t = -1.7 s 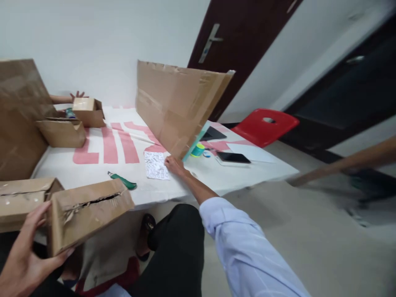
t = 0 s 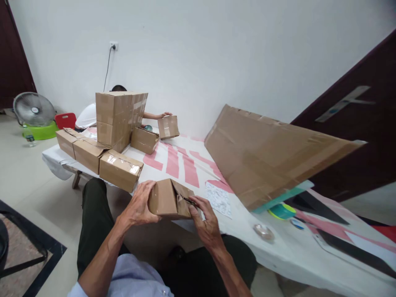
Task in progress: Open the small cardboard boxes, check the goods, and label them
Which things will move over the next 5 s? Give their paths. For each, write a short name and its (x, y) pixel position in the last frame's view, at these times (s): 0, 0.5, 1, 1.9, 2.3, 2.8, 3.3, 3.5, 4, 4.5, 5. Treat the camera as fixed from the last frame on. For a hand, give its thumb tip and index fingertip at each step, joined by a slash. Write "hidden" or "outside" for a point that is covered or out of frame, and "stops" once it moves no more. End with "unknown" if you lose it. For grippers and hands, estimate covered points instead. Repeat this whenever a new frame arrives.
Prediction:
small cardboard box: (172, 200) (170, 198) (171, 198) (168, 199) (165, 200) (165, 201) (171, 206) (170, 204) (168, 210) (170, 208) (169, 201)
left hand: (159, 220)/(159, 181) (156, 218)/(160, 182) (160, 218)/(160, 179) (153, 216)/(159, 181) (152, 216)/(160, 186) (145, 214)/(157, 192) (145, 217)/(158, 188) (145, 216)/(156, 186) (148, 216)/(149, 184) (151, 216)/(152, 184) (149, 215)/(147, 181)
right hand: (190, 204)/(187, 197) (188, 206)/(184, 197) (192, 206)/(187, 198) (186, 206)/(184, 196) (177, 205)/(178, 194) (181, 209)/(181, 198) (194, 208)/(199, 196) (187, 212)/(186, 201) (175, 233)/(172, 238) (188, 207)/(183, 204) (197, 202)/(196, 204)

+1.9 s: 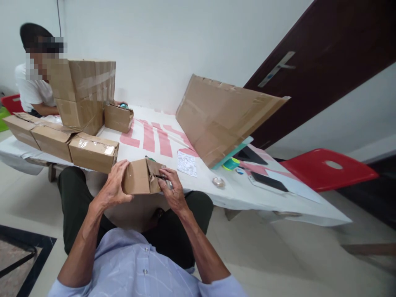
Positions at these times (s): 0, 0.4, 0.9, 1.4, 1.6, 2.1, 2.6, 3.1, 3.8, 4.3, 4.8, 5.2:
small cardboard box: (144, 177) (141, 178) (141, 179) (146, 183) (146, 180) (144, 187) (146, 184) (145, 178) (149, 184) (145, 171) (141, 166) (141, 166)
purple tissue pack: hidden hidden hidden (158, 177) (158, 177) (158, 177) (158, 177) (158, 177) (150, 181) (163, 167) (188, 145) hidden
left hand: (131, 196)/(132, 162) (129, 196)/(134, 166) (123, 196)/(131, 173) (124, 198)/(133, 169) (124, 197)/(130, 166) (127, 196)/(124, 166) (130, 196)/(128, 166) (127, 195)/(122, 164) (129, 195)/(127, 165) (129, 182)/(129, 153) (130, 165)/(125, 134) (141, 176)/(137, 152)
right hand: (160, 179)/(157, 171) (152, 180)/(152, 170) (155, 183)/(155, 172) (166, 180)/(169, 167) (161, 184)/(159, 175) (151, 206)/(149, 210) (162, 179)/(158, 177) (168, 173)/(168, 175) (155, 187)/(149, 182) (160, 160)/(159, 165) (170, 135)/(167, 140) (158, 150)/(156, 158)

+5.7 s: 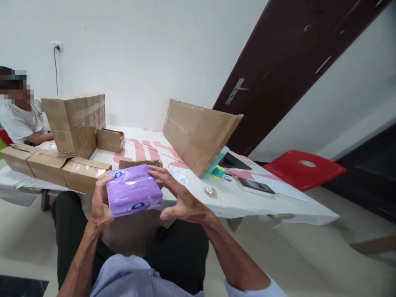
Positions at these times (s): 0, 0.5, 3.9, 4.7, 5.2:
small cardboard box: (139, 164) (139, 164) (142, 181) (142, 167) (112, 157)
purple tissue pack: (134, 191) (127, 151) (111, 143) (115, 151) hidden
left hand: (132, 208)/(113, 178) (122, 158)/(117, 150) (106, 149)/(105, 140) (111, 139)/(112, 133) (122, 164)/(120, 166)
right hand: (160, 220)/(147, 172) (137, 154)/(132, 151) (153, 166)/(154, 168) (154, 151)/(157, 156) (130, 144)/(129, 145)

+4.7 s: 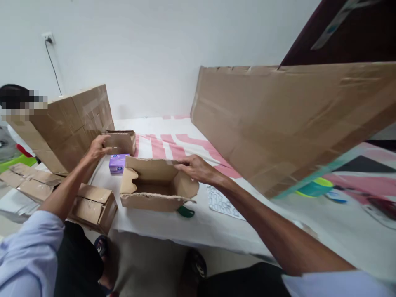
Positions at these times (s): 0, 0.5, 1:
small cardboard box: (157, 186) (117, 170) (118, 153)
green utility knife: (185, 211) (185, 211) (177, 191)
left hand: (111, 149)/(111, 140) (125, 189)/(122, 192) (125, 172)/(126, 173)
right hand: (174, 167)/(178, 173) (136, 154)/(136, 155) (171, 195)/(165, 192)

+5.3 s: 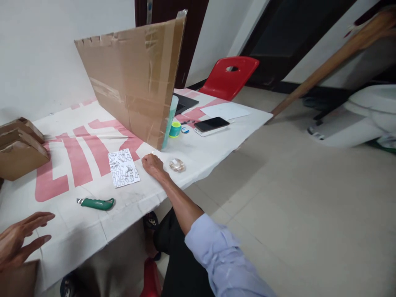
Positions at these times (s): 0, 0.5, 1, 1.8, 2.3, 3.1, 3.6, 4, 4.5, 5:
right hand: (146, 160)/(143, 163) (149, 154)/(147, 152) (148, 153)/(147, 152) (149, 156)/(146, 158) (143, 157)/(143, 160) (117, 175)/(121, 175) (128, 167)/(130, 168) (132, 165)/(130, 169) (134, 168)/(133, 173) (140, 162)/(136, 165)

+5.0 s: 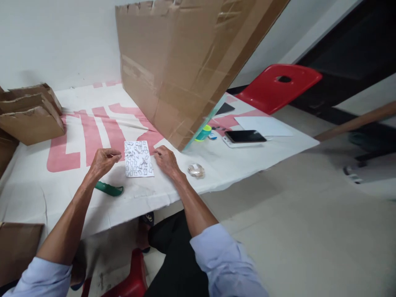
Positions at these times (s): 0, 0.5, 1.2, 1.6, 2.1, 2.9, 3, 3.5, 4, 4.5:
left hand: (121, 157)/(122, 157) (124, 161)/(126, 156) (121, 159)/(124, 155) (123, 160)/(127, 157) (122, 160)/(126, 155) (122, 161)/(127, 156) (123, 161)/(127, 156) (123, 160)/(125, 155) (126, 157)/(127, 154) (129, 157)/(124, 163)
right hand: (156, 154)/(150, 156) (151, 152)/(149, 156) (153, 149)/(150, 152) (149, 146)/(146, 149) (150, 146)/(147, 148) (148, 142)/(145, 145) (148, 142)/(145, 145) (149, 143)/(151, 145) (147, 140)/(152, 143) (142, 141)/(149, 143)

